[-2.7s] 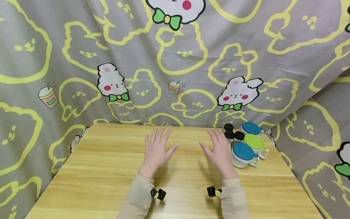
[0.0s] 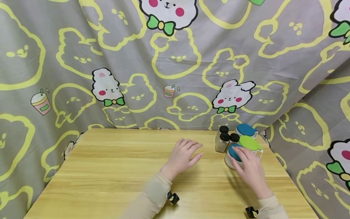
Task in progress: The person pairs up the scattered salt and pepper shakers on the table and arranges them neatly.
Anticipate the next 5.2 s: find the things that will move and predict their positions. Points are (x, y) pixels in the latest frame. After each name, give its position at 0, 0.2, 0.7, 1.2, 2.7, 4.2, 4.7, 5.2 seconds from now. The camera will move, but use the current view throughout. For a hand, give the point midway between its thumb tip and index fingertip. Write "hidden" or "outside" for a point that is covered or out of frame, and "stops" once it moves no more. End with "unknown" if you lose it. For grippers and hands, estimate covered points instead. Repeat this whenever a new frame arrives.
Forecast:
left hand: (203, 151) (206, 150) (214, 149) (216, 149) (220, 142) (224, 138) (224, 139) (220, 139)
right hand: (234, 155) (236, 155) (242, 156) stops

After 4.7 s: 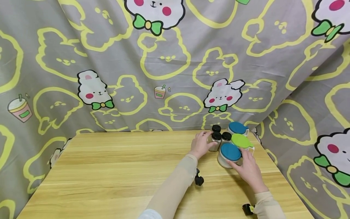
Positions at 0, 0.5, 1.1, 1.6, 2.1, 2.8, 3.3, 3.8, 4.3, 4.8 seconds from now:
glass shaker with black cap: (215, 142) (211, 142) (208, 143) (206, 144) (203, 145) (197, 147) (192, 148) (187, 149) (183, 149) (177, 150)
white seasoning pot with blue lid: (230, 156) (230, 156) (229, 156) (227, 156) (225, 157) (221, 158) (217, 158) (214, 158) (209, 158) (206, 157)
left hand: (216, 138) (212, 138) (209, 139) (206, 140) (203, 141) (197, 143) (192, 144) (187, 145) (182, 146) (175, 147)
right hand: (235, 154) (235, 154) (235, 155) (232, 155) (231, 156) (226, 157) (222, 156) (218, 156) (213, 155) (209, 156)

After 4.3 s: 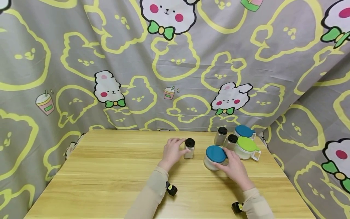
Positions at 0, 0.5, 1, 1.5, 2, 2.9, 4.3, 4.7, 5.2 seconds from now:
glass shaker with black cap: (189, 148) (184, 148) (179, 149) (175, 148) (170, 148) (161, 149) (151, 148) (147, 149) (143, 149)
white seasoning pot with blue lid: (215, 158) (212, 158) (207, 157) (202, 157) (198, 156) (192, 156) (181, 155) (176, 156) (171, 156)
left hand: (188, 145) (182, 146) (177, 146) (174, 145) (168, 145) (159, 145) (147, 145) (143, 145) (139, 146)
right hand: (219, 156) (215, 156) (210, 156) (205, 155) (201, 154) (196, 155) (183, 154) (178, 154) (173, 154)

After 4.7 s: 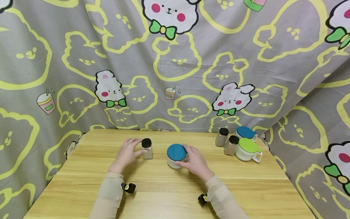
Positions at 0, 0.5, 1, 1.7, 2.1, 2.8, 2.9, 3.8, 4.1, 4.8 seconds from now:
glass shaker with black cap: (147, 149) (144, 149) (139, 149) (133, 149) (131, 149) (128, 149) (127, 149) (125, 149) (124, 149) (119, 149)
white seasoning pot with blue lid: (177, 156) (171, 156) (165, 156) (157, 156) (153, 156) (145, 156) (144, 156) (139, 155) (138, 155) (133, 154)
left hand: (144, 145) (140, 146) (135, 146) (128, 146) (127, 146) unknown
right hand: (179, 155) (173, 155) (167, 155) (159, 154) (154, 154) (146, 154) (145, 154) (140, 154) (139, 154) (134, 152)

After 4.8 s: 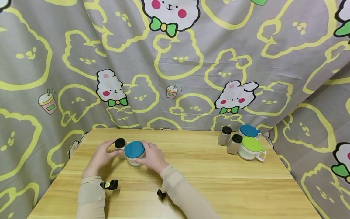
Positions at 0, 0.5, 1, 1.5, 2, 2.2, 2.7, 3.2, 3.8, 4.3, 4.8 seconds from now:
glass shaker with black cap: (121, 148) (118, 148) (116, 147) (113, 147) (110, 147) stops
white seasoning pot with blue lid: (135, 153) (132, 152) (130, 151) (127, 150) stops
right hand: (136, 152) (133, 150) (130, 148) (128, 148) (125, 148) (124, 147) (123, 147) (124, 147) (124, 147) (125, 147) (127, 147)

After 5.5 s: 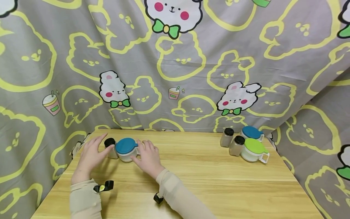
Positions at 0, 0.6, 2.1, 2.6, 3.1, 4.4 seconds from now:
left hand: (108, 139) (113, 139) (135, 141) (143, 143) (151, 146) (167, 155)
right hand: (133, 149) (138, 151) (157, 157) (165, 158) (172, 162) (192, 162)

